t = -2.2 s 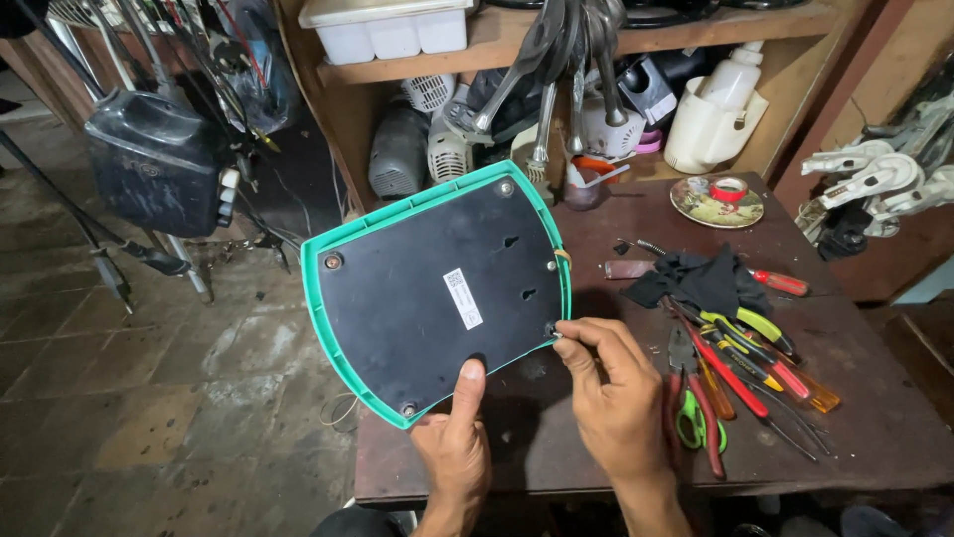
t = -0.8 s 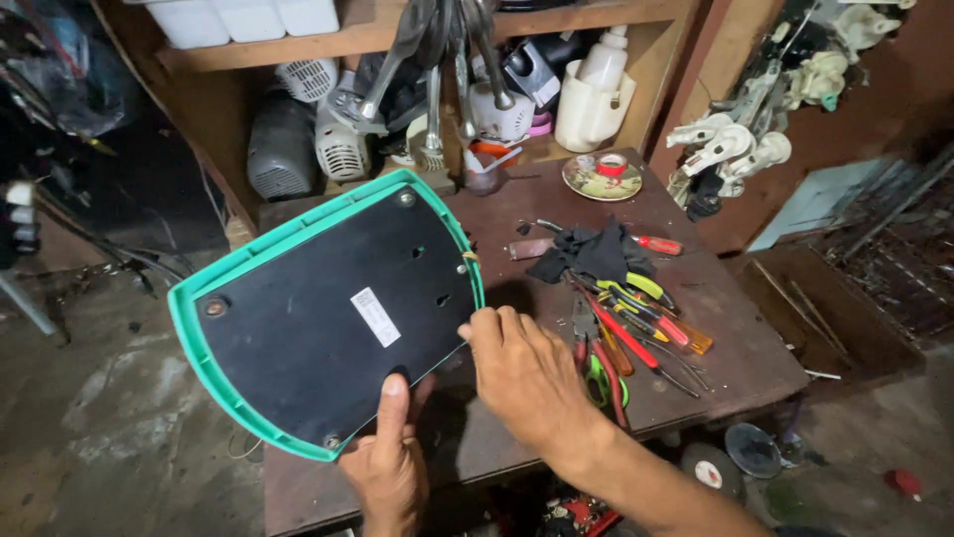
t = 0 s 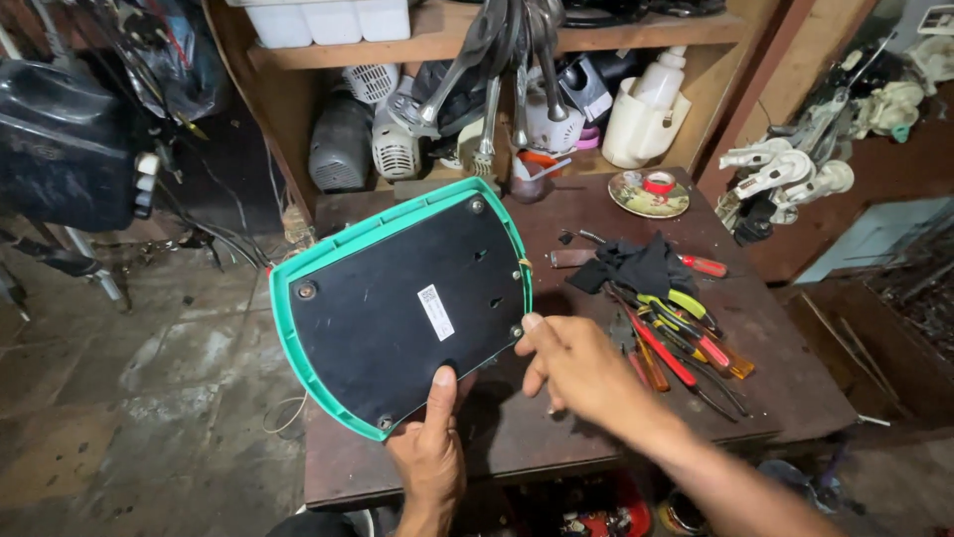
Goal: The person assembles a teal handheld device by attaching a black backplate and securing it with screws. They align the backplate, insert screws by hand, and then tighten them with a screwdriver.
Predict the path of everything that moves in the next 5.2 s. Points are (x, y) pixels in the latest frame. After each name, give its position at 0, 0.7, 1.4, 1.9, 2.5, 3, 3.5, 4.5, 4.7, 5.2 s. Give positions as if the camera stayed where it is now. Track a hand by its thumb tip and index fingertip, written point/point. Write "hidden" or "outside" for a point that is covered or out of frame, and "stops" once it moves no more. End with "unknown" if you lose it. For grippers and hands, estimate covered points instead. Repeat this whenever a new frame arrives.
teal fan base with black backplate: (402, 304) (420, 329) (439, 334) stops
red-handled screwdriver with long shaft: (699, 340) (714, 336) (635, 406) (625, 410) (622, 408) (607, 386) (612, 406) (615, 397) (616, 406) (609, 407)
small silver screw: (516, 331) (516, 331) (516, 331) (525, 341) (524, 342) (520, 340) (529, 348) stops
left hand: (445, 373)/(410, 345) (454, 388)/(432, 366) (466, 384)/(472, 376) (462, 385)/(453, 369) (463, 386)/(464, 370) (465, 387)/(471, 376) (462, 387)/(465, 374) (464, 385)/(472, 375) (462, 383)/(471, 369) (462, 383)/(474, 376)
right hand: (529, 318)/(520, 357) (711, 351)/(717, 323) (648, 426)/(633, 403) (632, 428)/(615, 400) (627, 425)/(610, 400) (604, 397)/(624, 384) (600, 414)/(639, 403) (598, 413)/(641, 421) (584, 423)/(642, 410) (607, 434)/(622, 407)

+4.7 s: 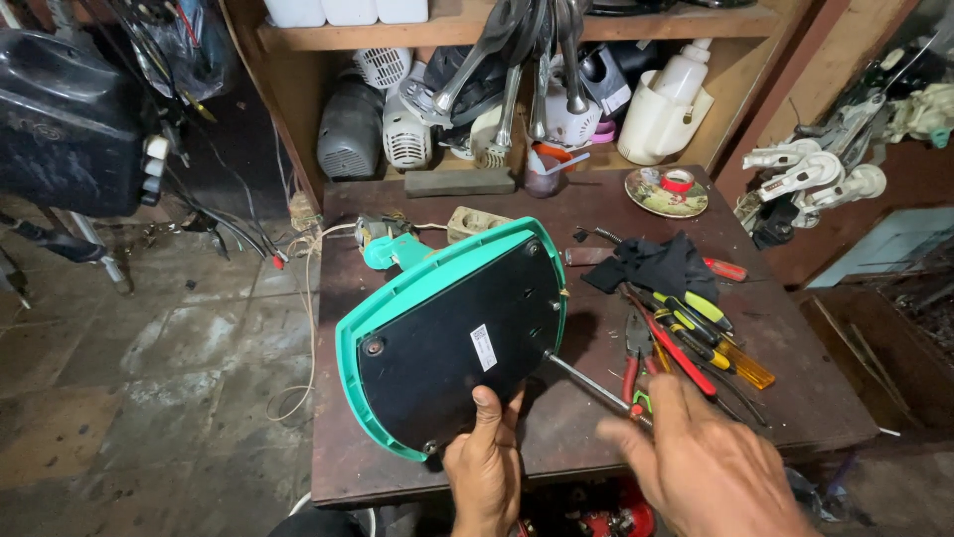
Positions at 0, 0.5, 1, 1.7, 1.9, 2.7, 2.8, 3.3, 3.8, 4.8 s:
teal fan base with black backplate: (452, 333) (448, 332) (448, 331) (459, 320) (463, 306) (496, 293) (498, 293) stops
red-handled screwdriver with long shaft: (638, 416) (630, 417) (633, 417) (645, 405) (643, 418) (617, 461) (613, 463) (603, 466) (601, 469) (602, 475)
small silver screw: (549, 354) (548, 356) (547, 353) (590, 305) stops
left hand: (478, 387)/(484, 370) (477, 387)/(487, 377) (471, 385)/(492, 378) (485, 389)/(443, 352) (508, 381)/(463, 358) (469, 403)/(478, 343) (471, 402)/(484, 346) (473, 404)/(485, 343) (475, 402)/(489, 342) (473, 404)/(483, 348)
right hand: (603, 432)/(663, 421) (626, 444)/(643, 417) (617, 434)/(642, 421) (636, 424)/(624, 387) (640, 435)/(631, 393) (616, 492)/(598, 427) (611, 492)/(596, 433) (602, 489)/(589, 438) (601, 494)/(584, 435) (599, 512)/(611, 481)

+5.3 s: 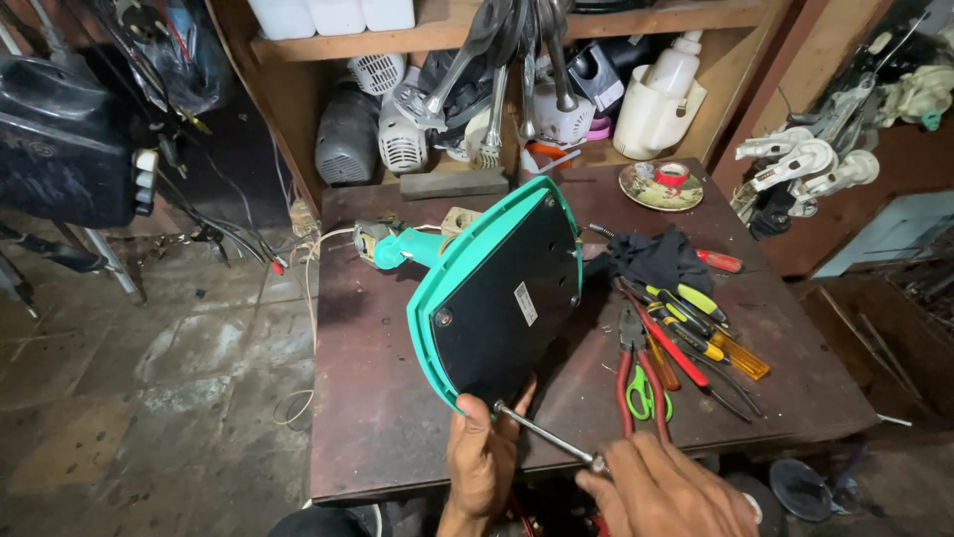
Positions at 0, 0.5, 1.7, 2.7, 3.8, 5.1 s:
teal fan base with black backplate: (493, 294) (495, 293) (501, 294) (498, 297) (494, 301) (516, 317)
red-handled screwdriver with long shaft: (596, 462) (597, 461) (597, 464) (593, 473) (581, 463) (625, 470)
left hand: (463, 400)/(473, 343) (457, 400)/(478, 342) (461, 402)/(488, 349) (458, 407)/(483, 353) (439, 415)/(478, 353) (469, 420)/(479, 359)
right hand: (588, 477)/(624, 495) (579, 474)/(603, 460) (589, 471)/(599, 467) (586, 500)/(603, 468) (575, 458)/(574, 490) (614, 475)/(603, 452)

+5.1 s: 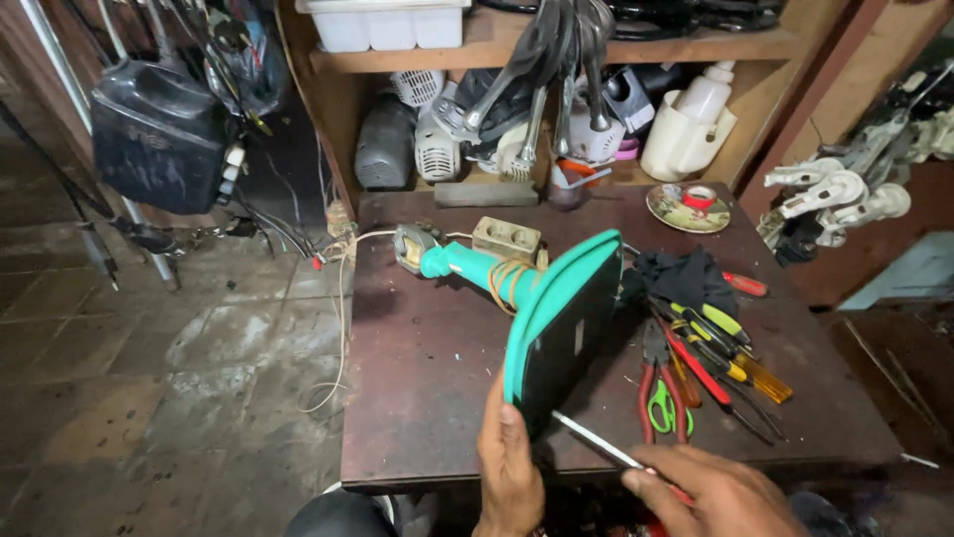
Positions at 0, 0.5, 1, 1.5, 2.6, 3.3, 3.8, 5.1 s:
red-handled screwdriver with long shaft: (647, 473) (639, 421) (635, 413) (641, 416) (644, 409) (639, 407) (630, 407) (636, 417)
left hand: (504, 408)/(513, 355) (539, 369)/(509, 312) (532, 369)/(505, 311) (532, 372)/(502, 313) (529, 370)/(502, 314) (527, 371)/(501, 317) (527, 371)/(499, 317) (547, 342)/(520, 299)
right hand: (636, 476)/(625, 455) (640, 443)/(617, 394) (635, 442)/(620, 398) (653, 436)/(644, 423) (621, 424)/(648, 406) (630, 406)/(663, 456) (626, 405)/(633, 432) (622, 431)/(607, 411)

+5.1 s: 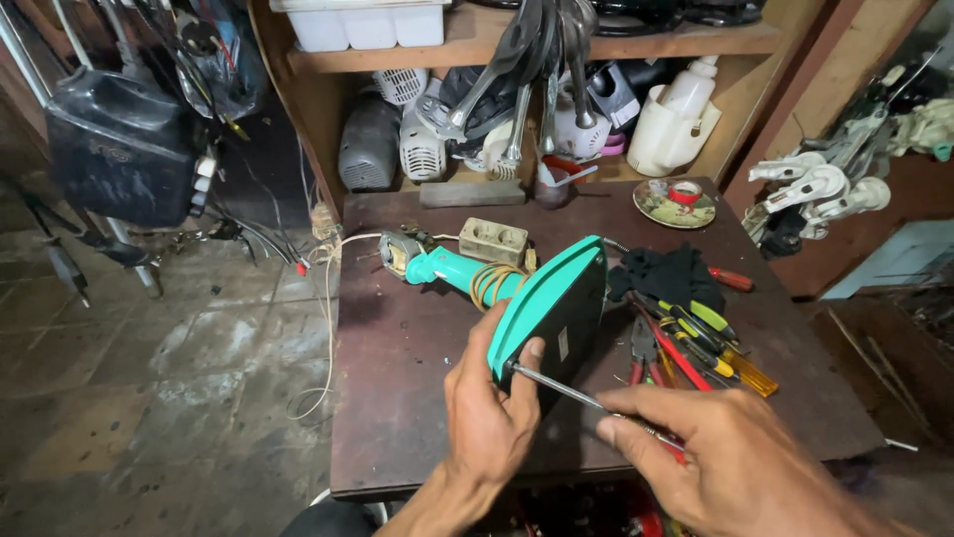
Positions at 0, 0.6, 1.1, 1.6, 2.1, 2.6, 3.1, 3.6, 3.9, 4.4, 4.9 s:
teal fan base with black backplate: (543, 313) (545, 333) stops
red-handled screwdriver with long shaft: (626, 419) (701, 329) (701, 302) (702, 301) (706, 296) (702, 295) (705, 293) (707, 288) (708, 290) (700, 288) (697, 297)
left hand: (535, 347)/(507, 303) (598, 279)/(564, 217) (601, 260)/(589, 265) (599, 261)/(586, 261) (599, 262)/(589, 260) (600, 260)/(586, 261) (595, 263)/(588, 255) (597, 265)/(587, 259) (597, 263)/(596, 250) (598, 282)/(591, 272) (592, 285)/(588, 255)
right hand: (612, 434)/(598, 413) (697, 345)/(691, 316) (695, 316)/(686, 289) (692, 318)/(693, 289) (689, 305)/(708, 309) (693, 291)/(707, 316) (681, 330)/(719, 285) (695, 292)/(715, 308) (692, 316)/(717, 301) (709, 300)/(700, 267) (685, 298)/(669, 298)

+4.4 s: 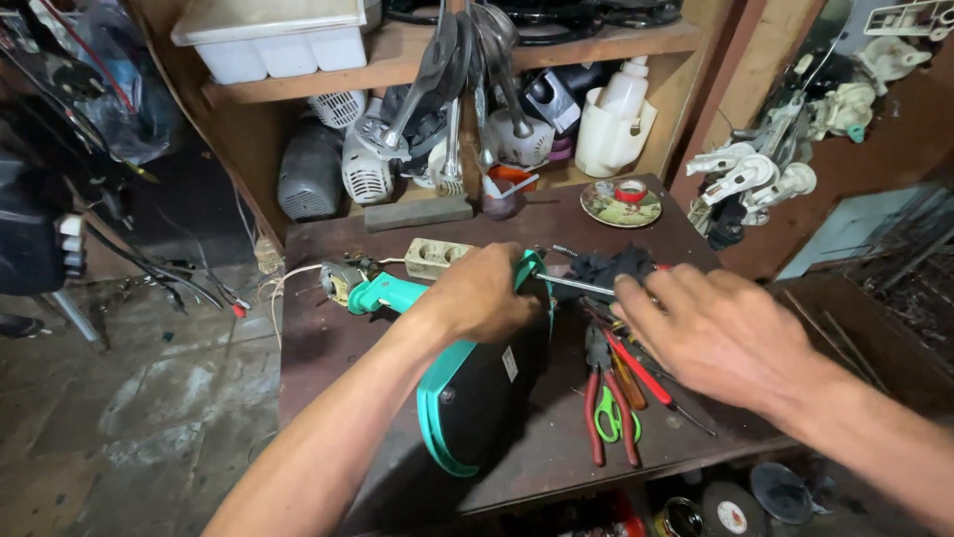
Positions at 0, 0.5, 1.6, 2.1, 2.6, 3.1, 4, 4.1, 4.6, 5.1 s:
red-handled screwdriver with long shaft: (632, 298) (631, 308) (637, 336) (639, 335) (636, 338) (633, 338) (636, 331) (637, 338) (637, 335) (628, 331)
left hand: (529, 303)/(524, 292) (526, 305)/(522, 273) (530, 304)/(522, 285) (531, 303)/(519, 288) (524, 304)/(519, 289) (520, 306)/(518, 283) (518, 315)/(522, 286) (509, 316)/(521, 288) (545, 322)/(535, 285) (526, 318)/(536, 281)
right hand: (642, 310)/(630, 278) (617, 311)/(605, 311) (637, 353)/(646, 333) (626, 339)/(644, 342) (622, 338)/(634, 361) (620, 333)/(648, 367) (623, 343)/(650, 335) (620, 343)/(630, 339) (621, 353)/(631, 343) (591, 325)/(610, 345)

